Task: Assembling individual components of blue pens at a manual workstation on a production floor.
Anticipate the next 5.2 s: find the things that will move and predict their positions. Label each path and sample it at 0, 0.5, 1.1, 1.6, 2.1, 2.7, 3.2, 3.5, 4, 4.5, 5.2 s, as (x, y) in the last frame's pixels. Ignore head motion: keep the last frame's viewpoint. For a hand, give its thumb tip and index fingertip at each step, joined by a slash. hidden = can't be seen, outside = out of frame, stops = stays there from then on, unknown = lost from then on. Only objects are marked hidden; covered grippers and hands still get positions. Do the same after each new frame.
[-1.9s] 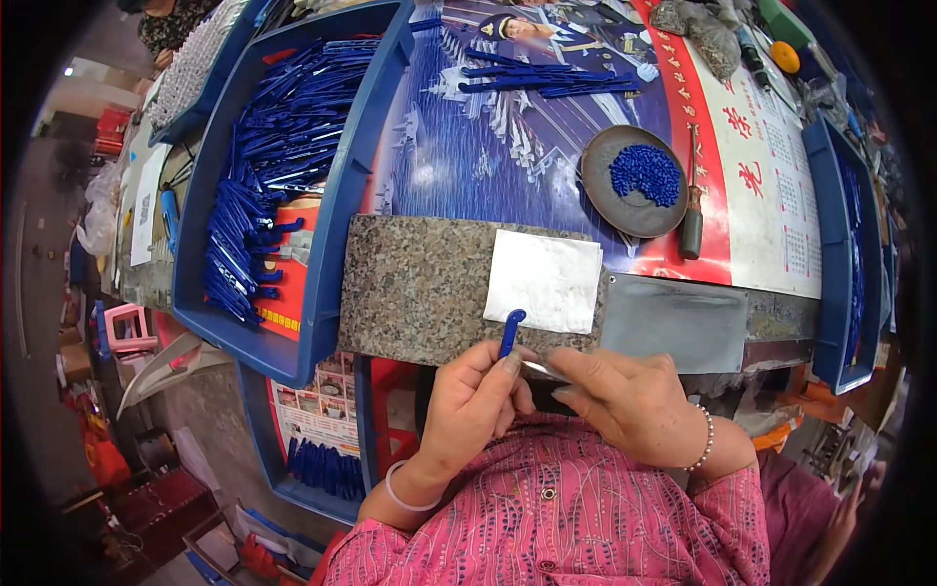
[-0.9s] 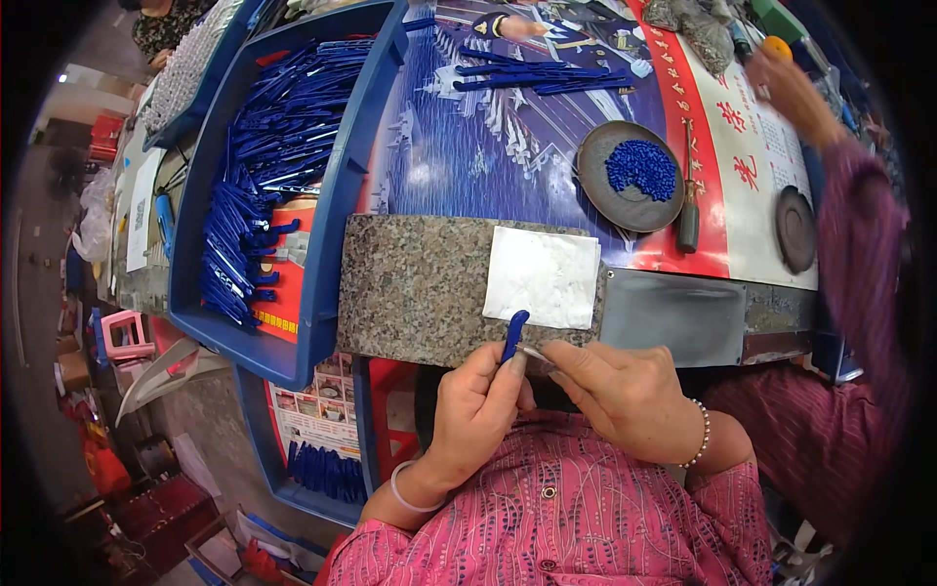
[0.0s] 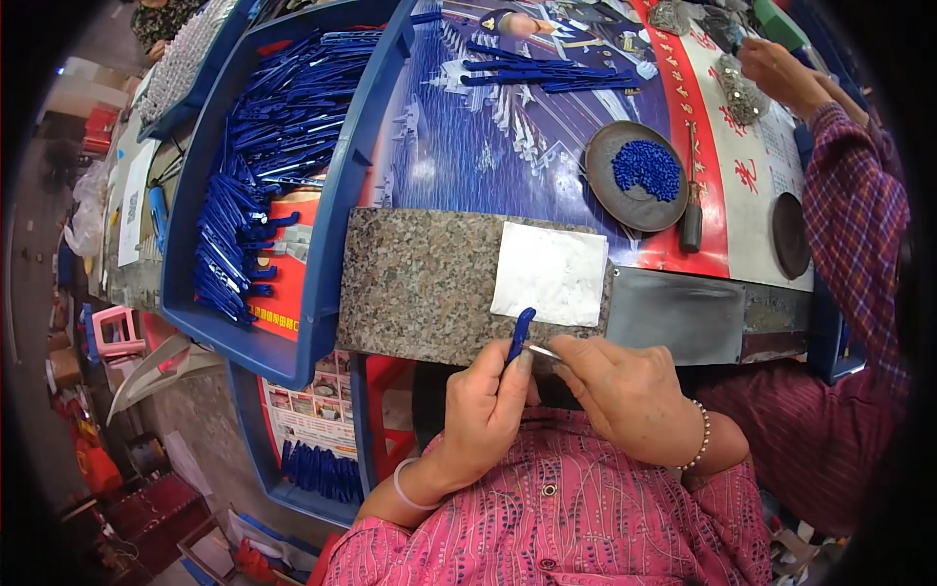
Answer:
long blue plastic pen part with hooked end: (517, 343) (511, 344) (514, 341) (519, 343) (534, 347) (543, 347) (553, 345) (552, 341) (523, 339) stops
left hand: (524, 358)/(531, 357) (520, 359)/(526, 359) (521, 356)/(532, 362) (527, 359)/(529, 354) (537, 366)/(526, 346) (542, 367)/(531, 347) (543, 371)/(536, 348) (541, 371)/(535, 349) (530, 353)/(535, 362) stops
right hand: (572, 379)/(564, 348) (565, 380)/(558, 353) (570, 379)/(561, 351) (568, 380)/(562, 352) (568, 385)/(564, 367) (568, 378)/(573, 371) (577, 384)/(577, 381) (580, 389)/(579, 382) (570, 388)/(564, 361) (569, 381)/(563, 353) (566, 384)/(562, 353)

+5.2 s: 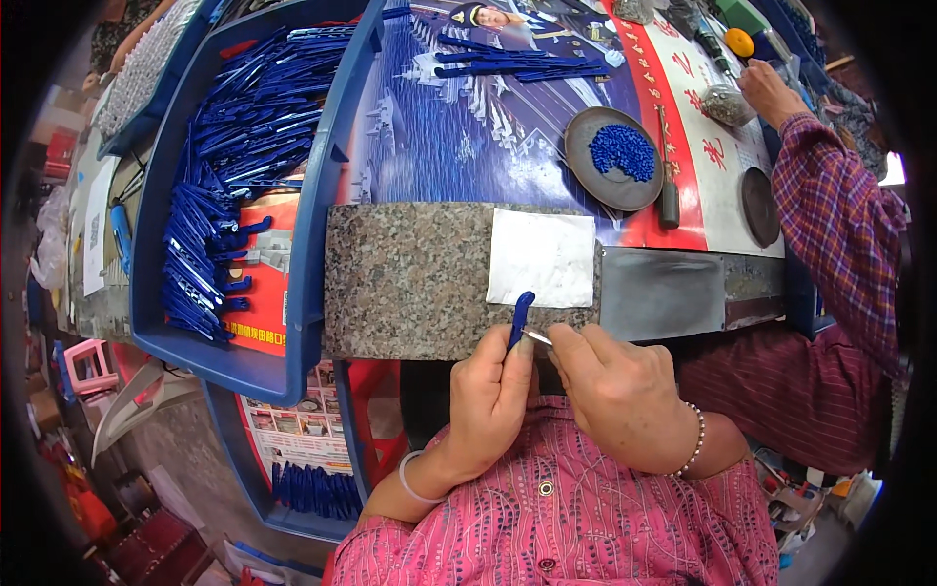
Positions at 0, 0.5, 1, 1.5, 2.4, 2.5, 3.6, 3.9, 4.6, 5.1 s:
long blue plastic pen part with hooked end: (517, 330) (517, 331) (531, 334) (535, 340) (507, 425) (507, 425) (518, 394) (519, 394) (522, 413) (521, 409)
slim silver metal tool: (546, 340) (546, 341) (552, 345) (558, 349) (559, 416) (559, 416) (550, 401) (551, 403) (556, 397) (555, 394)
left hand: (527, 343)/(530, 344) (529, 345)/(528, 339) (538, 353)/(528, 334) (543, 360)/(540, 359) (493, 408)/(525, 400) (492, 407)/(524, 399) (511, 408)/(520, 384) (512, 405)/(524, 382) (513, 395)/(538, 389) (514, 391)/(538, 379)
right hand: (568, 366)/(561, 336) (567, 368)/(564, 341) (573, 365)/(571, 353) (579, 369)/(579, 357) (570, 425)/(562, 406) (569, 425)/(562, 406) (569, 416)/(562, 394) (572, 419)/(566, 395) (576, 414)/(571, 390) (575, 411)/(571, 388)

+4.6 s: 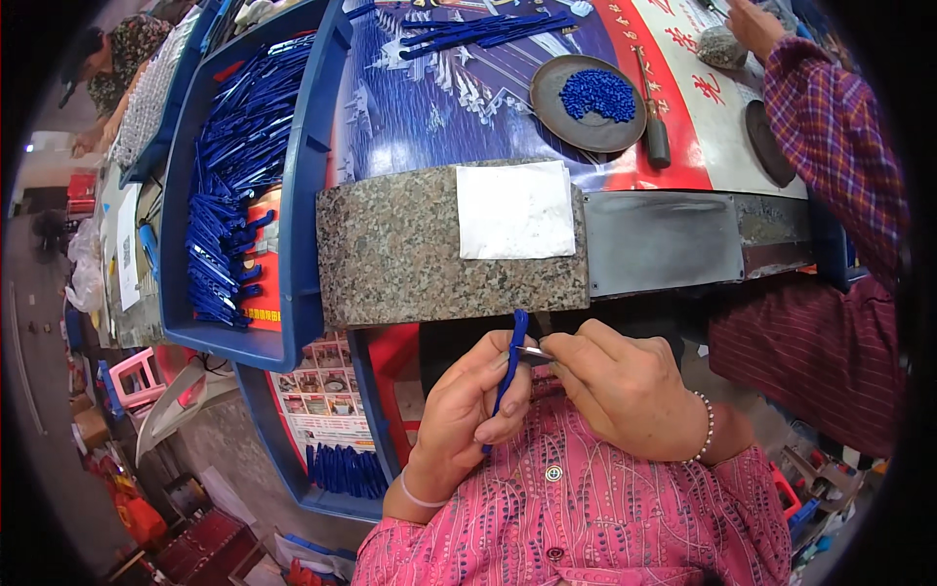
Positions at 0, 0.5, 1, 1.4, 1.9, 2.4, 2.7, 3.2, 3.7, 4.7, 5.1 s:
long blue plastic pen part with hooked end: (509, 372) (510, 369) (515, 346) (514, 348) (505, 347) (487, 349) (501, 372) (506, 351) (503, 350) (489, 334) (469, 343)
slim silver metal tool: (543, 355) (544, 351) (544, 350) (543, 354) (532, 354) (565, 366) (537, 366) (533, 356) (525, 358) (612, 274) (727, 146)
left hand: (500, 354)/(526, 346) (501, 350)/(527, 337) (508, 357)/(519, 335) (511, 362)/(516, 336) (503, 363)/(508, 342) (482, 364)/(495, 340) (491, 360)/(514, 343) (500, 364)/(513, 344) (506, 365)/(509, 344) (486, 350)/(499, 327) (468, 354)/(478, 348)
right hand: (568, 373)/(558, 346) (569, 370)/(559, 344) (571, 370)/(561, 343) (571, 370)/(560, 347) (550, 368)/(543, 347) (568, 381)/(563, 359) (552, 383)/(542, 359) (556, 374)/(547, 350) (543, 372)/(536, 350) (614, 285)/(609, 262) (729, 155)/(728, 130)

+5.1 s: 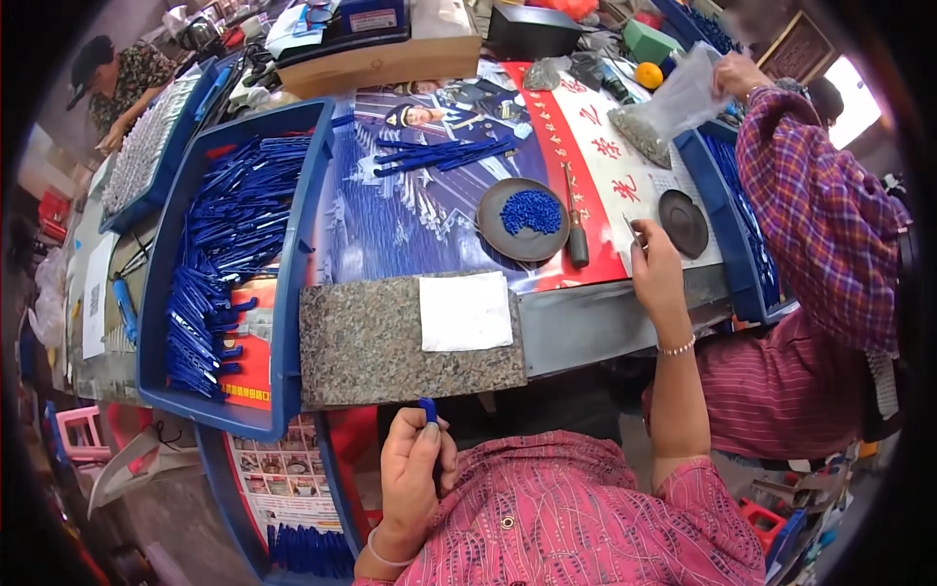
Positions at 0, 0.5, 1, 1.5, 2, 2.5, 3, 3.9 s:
long blue plastic pen part with hooked end: (430, 419) (432, 429) (421, 428) (404, 424) (402, 421) (360, 429) (371, 424) (445, 433)
dark-handled screwdriver-like tool: (574, 220) (574, 220) (584, 219) (389, 255) (344, 242) (361, 221) (417, 175) (509, 440)
left hand: (430, 428)/(438, 423) (435, 437)/(438, 421) (423, 433)/(428, 419) (408, 431)/(411, 414) (406, 432)/(411, 417) (365, 438)/(369, 424) (377, 434)/(379, 419) (448, 431)/(427, 401)
right hand: (640, 243)/(639, 222) (575, 210)/(578, 193) (594, 218)/(591, 186) (370, 247)/(366, 240) (328, 243)/(336, 241) (345, 220)/(351, 218) (408, 177)/(408, 176) (488, 474)/(472, 441)

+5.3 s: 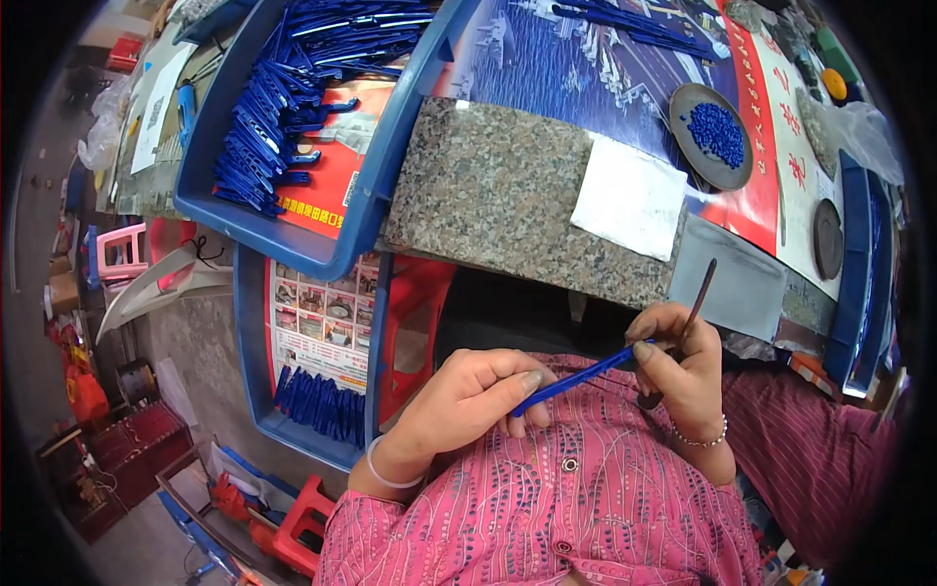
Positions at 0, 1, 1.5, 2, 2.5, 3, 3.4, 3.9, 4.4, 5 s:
long blue plastic pen part with hooked end: (574, 379) (595, 382) (614, 380) (621, 364) (609, 347) (604, 339) (590, 318) (554, 302) (552, 303) (568, 300)
dark-handled screwdriver-like tool: (679, 340) (688, 334) (701, 320) (707, 299) (690, 274) (687, 260) (729, 240) (730, 149) (729, 150) (687, 291)
left hand: (535, 377)/(553, 383) (560, 400)/(577, 394) (576, 411)/(600, 390) (582, 407)/(608, 379) (577, 385)/(611, 366) (567, 362)/(606, 357) (566, 360)/(594, 352) (536, 354)/(562, 333) (532, 353)/(554, 338) (546, 350)/(575, 328)
right hand: (638, 346)/(641, 332) (649, 331)/(650, 319) (660, 314)/(658, 303) (659, 291)/(658, 275) (642, 273)/(639, 256) (638, 258)/(635, 243) (691, 236)/(690, 216) (724, 161)/(725, 148) (723, 158)/(731, 157) (684, 297)/(669, 294)

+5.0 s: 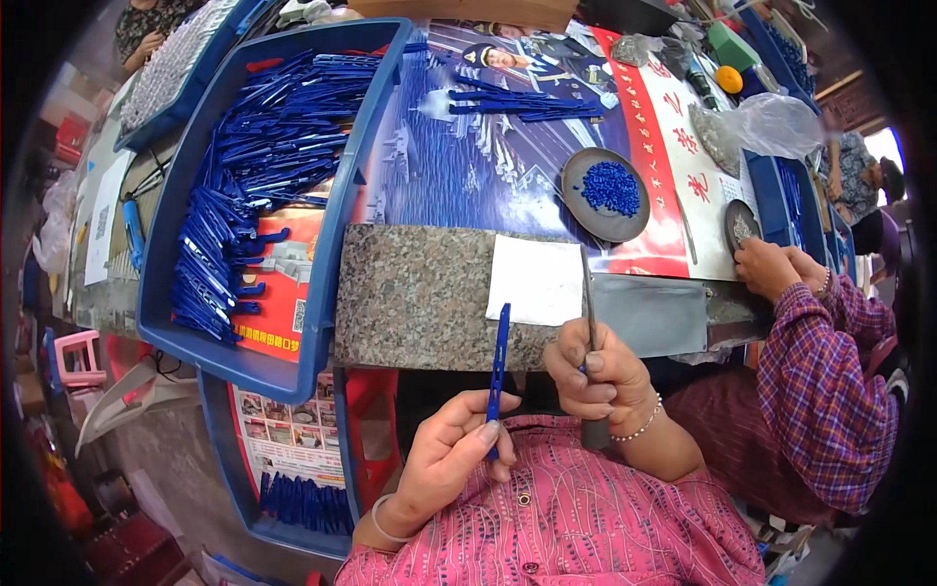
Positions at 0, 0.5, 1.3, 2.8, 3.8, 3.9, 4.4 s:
long blue plastic pen part with hooked end: (496, 381) (505, 379) (497, 307) (488, 353) (510, 353) (510, 352) (513, 363)
dark-handled screwdriver-like tool: (593, 352) (586, 355) (592, 301) (578, 395) (606, 366) stops
tiny blue plastic insert: (581, 368) (571, 376) (547, 315) hidden hidden hidden (562, 391)
left hand: (487, 426)/(509, 401) (497, 426)/(516, 399) (498, 344)/(506, 339) (497, 394)/(511, 379) (501, 397)/(519, 363) (502, 398)/(519, 363) (518, 417)/(522, 368)
right hand: (591, 358)/(578, 358) (581, 370)/(569, 365) (555, 317)/(551, 308) (555, 385)/(541, 362) (571, 384)/(571, 369) (572, 382)/(572, 368) (573, 389)/(563, 380)

